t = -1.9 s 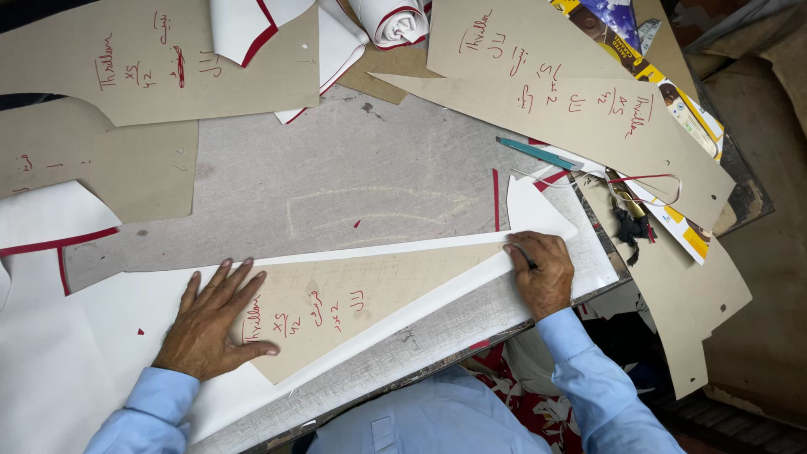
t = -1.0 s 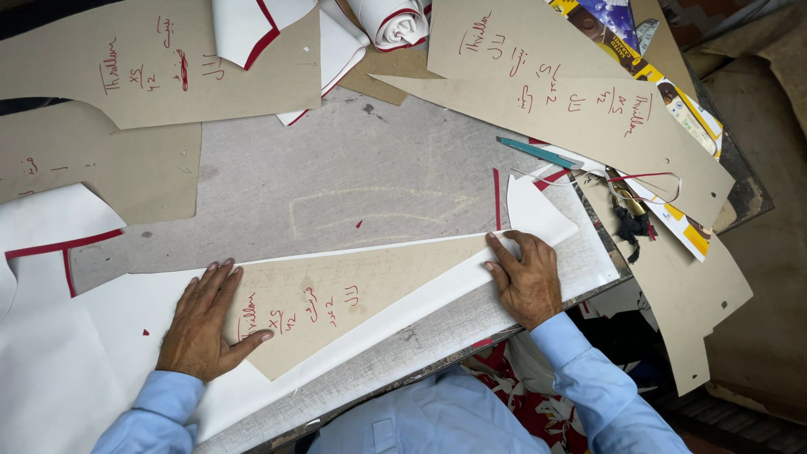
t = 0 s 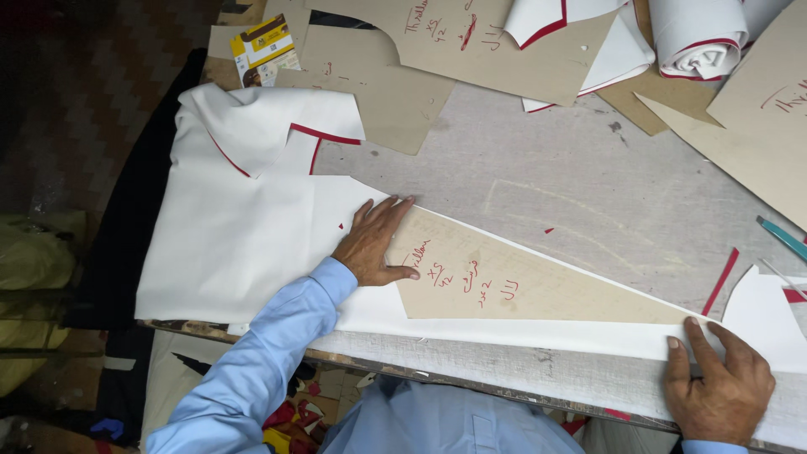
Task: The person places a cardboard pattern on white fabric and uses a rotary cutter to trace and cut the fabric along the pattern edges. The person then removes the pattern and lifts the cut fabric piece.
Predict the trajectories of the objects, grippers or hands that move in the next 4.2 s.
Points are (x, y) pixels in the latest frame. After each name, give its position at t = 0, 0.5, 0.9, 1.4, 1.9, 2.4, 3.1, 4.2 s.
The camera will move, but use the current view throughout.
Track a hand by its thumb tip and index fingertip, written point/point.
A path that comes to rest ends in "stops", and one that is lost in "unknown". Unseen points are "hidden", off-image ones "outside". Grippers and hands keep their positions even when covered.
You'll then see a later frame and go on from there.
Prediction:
left hand: (417, 281)/(407, 199) (423, 273)/(421, 209) (422, 273)/(420, 208) (420, 273)/(419, 210) (419, 277)/(416, 208) (418, 274)/(418, 207) (414, 268)/(417, 205) (617, 341)/(632, 317)
right hand: (676, 345)/(692, 335) (675, 342)/(689, 324) (678, 334)/(694, 314) (675, 338)/(692, 317) (670, 341)/(688, 329) (675, 341)/(690, 325) (670, 330)/(689, 314) (793, 344)/outside

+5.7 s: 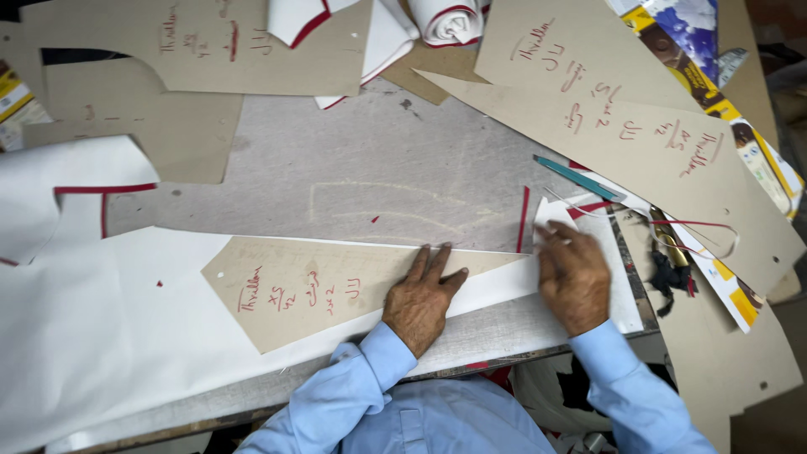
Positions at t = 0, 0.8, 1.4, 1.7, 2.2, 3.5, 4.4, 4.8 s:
tapered cardboard pattern: (343, 286) (321, 283) (330, 283) (331, 282) (334, 284) (336, 278) (328, 285) (335, 284)
teal-handled cutter: (576, 179) (547, 200) (496, 287) (504, 277) (415, 303) (504, 279) (507, 284) (507, 286)
left hand: (435, 299)/(462, 274) (279, 331)/(286, 268) (286, 329)/(268, 241) (284, 328)/(270, 238) (263, 339)/(276, 241) (262, 332)/(273, 235) (357, 288)/(392, 276) (331, 309)/(347, 261)
right hand: (539, 248)/(538, 231) (526, 204)/(536, 192) (484, 278)/(483, 262) (482, 275)/(489, 258) (415, 311)/(410, 295) (492, 279)/(502, 260) (492, 283)/(504, 264) (493, 285)/(507, 271)

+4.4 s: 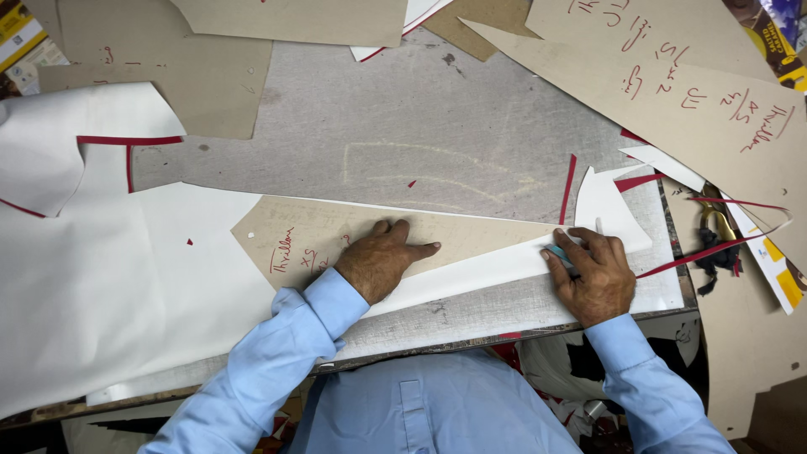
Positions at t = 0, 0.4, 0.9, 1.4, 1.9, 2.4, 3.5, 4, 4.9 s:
teal-handled cutter: (560, 255) (556, 257) (557, 260) (483, 261) (466, 255) (525, 236) (518, 278) stops
left hand: (400, 256)/(436, 245) (373, 277)/(389, 227) (336, 310)/(342, 216) (333, 302)/(344, 213) (336, 294)/(355, 211) (338, 295)/(350, 214) (324, 303)/(343, 218) (322, 303)/(338, 217) (269, 289)/(251, 224)
right hand: (544, 253)/(558, 234) (541, 255)/(557, 241) (540, 256)/(555, 243) (489, 269)/(468, 260) (448, 272)/(421, 262) (502, 252)/(479, 242) (501, 266)/(504, 240) (500, 260)/(509, 235) (505, 260)/(510, 237)

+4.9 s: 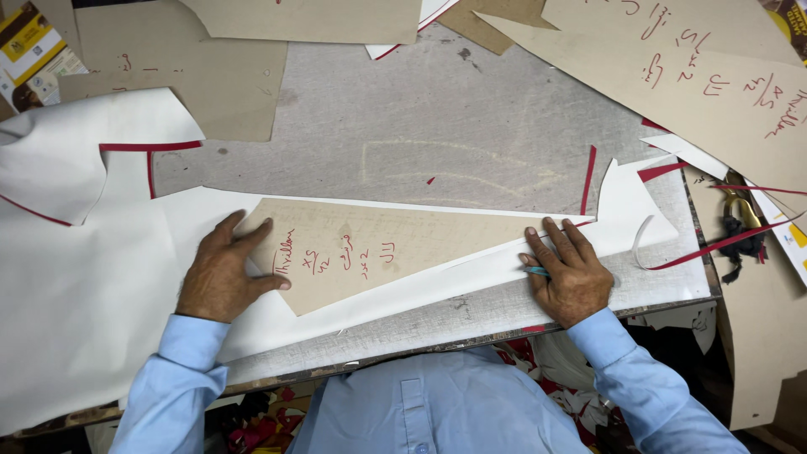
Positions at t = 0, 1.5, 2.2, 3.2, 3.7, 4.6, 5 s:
tapered cardboard pattern: (378, 250) (375, 251) (374, 250) (365, 241) (334, 251) (332, 256) (341, 252)
teal-handled cutter: (538, 270) (537, 268) (621, 255) (587, 198) (308, 204) (248, 159) (269, 210)
left hand: (287, 289)/(268, 224) (282, 292)/(260, 228) (281, 293)/(259, 228) (259, 291)/(257, 239) (276, 318)/(251, 247) (263, 296)/(256, 253) (276, 305)/(273, 247)
right hand: (524, 256)/(529, 233) (520, 256)/(524, 230) (598, 206)/(570, 222) (555, 207)/(570, 218) (331, 211)/(304, 203) (253, 187)/(230, 188) (249, 211)/(238, 207)

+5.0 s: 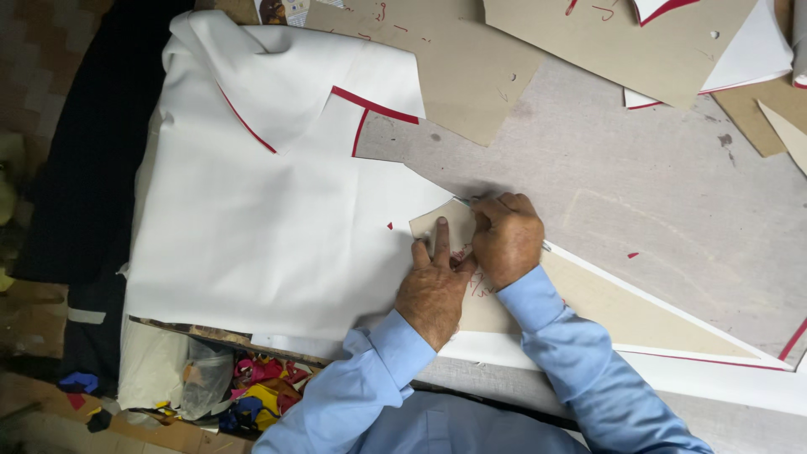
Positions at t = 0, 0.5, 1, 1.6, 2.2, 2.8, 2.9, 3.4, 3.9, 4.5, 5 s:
tapered cardboard pattern: (542, 296) (564, 300) (564, 303) (566, 300) (560, 309) (543, 318) (544, 319) (555, 321) (560, 313) stops
teal-handled cutter: (502, 223) (588, 274) (736, 364) outside (501, 354) (421, 258) (421, 260) (460, 388) (512, 351) (517, 350) (643, 372)
left hand: (445, 308)/(470, 253) (452, 329)/(487, 245) (456, 335)/(489, 245) (462, 331)/(493, 243) (480, 249)/(466, 227) (458, 243)/(467, 242) (461, 247)/(469, 244) (460, 245)/(474, 242) (443, 313)/(487, 248) (433, 311)/(509, 251) (439, 309)/(509, 251)
right hand: (479, 214)/(474, 205) (565, 261)/(556, 248) (708, 344)/(702, 336) outside (511, 375)/(501, 345) (413, 255)/(413, 239) (414, 254)/(413, 241) (445, 378)/(446, 347) (482, 352)/(463, 338) (489, 356)/(474, 338) (617, 371)/(597, 351)

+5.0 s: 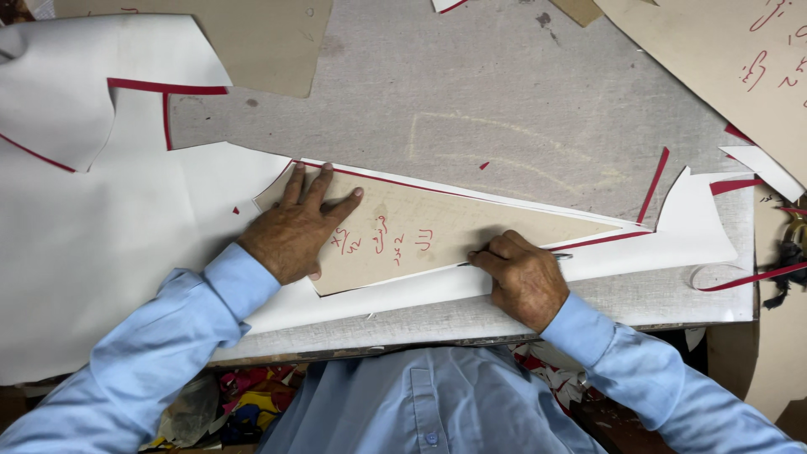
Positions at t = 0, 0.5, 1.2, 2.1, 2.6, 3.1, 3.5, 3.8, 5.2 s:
tapered cardboard pattern: (415, 232) (411, 235) (405, 234) (405, 221) (230, 76) (241, 80) stops
teal-handled cutter: (517, 260) (601, 240) (681, 228) (608, 243) (552, 197) (566, 169) (424, 191) (442, 218) (565, 118)
cut white fabric piece with red backing: hidden hidden hidden (493, 239) (407, 204) (409, 189) (346, 213) (353, 228) (496, 5)
left hand: (314, 272)/(363, 192) (319, 264)/(366, 190) (320, 260)/(365, 190) (323, 227)/(340, 151) (281, 180)/(247, 104) (331, 253)/(261, 148) (282, 220)/(246, 143) (322, 243)/(246, 150) outside
right hand: (498, 267)/(475, 256) (582, 252)/(557, 241) (660, 239)/(636, 228) (586, 249)/(594, 226) (523, 220)/(548, 192) (523, 184)/(525, 177) (397, 203)/(412, 196) (410, 230)/(417, 229) (572, 123)/(575, 89)

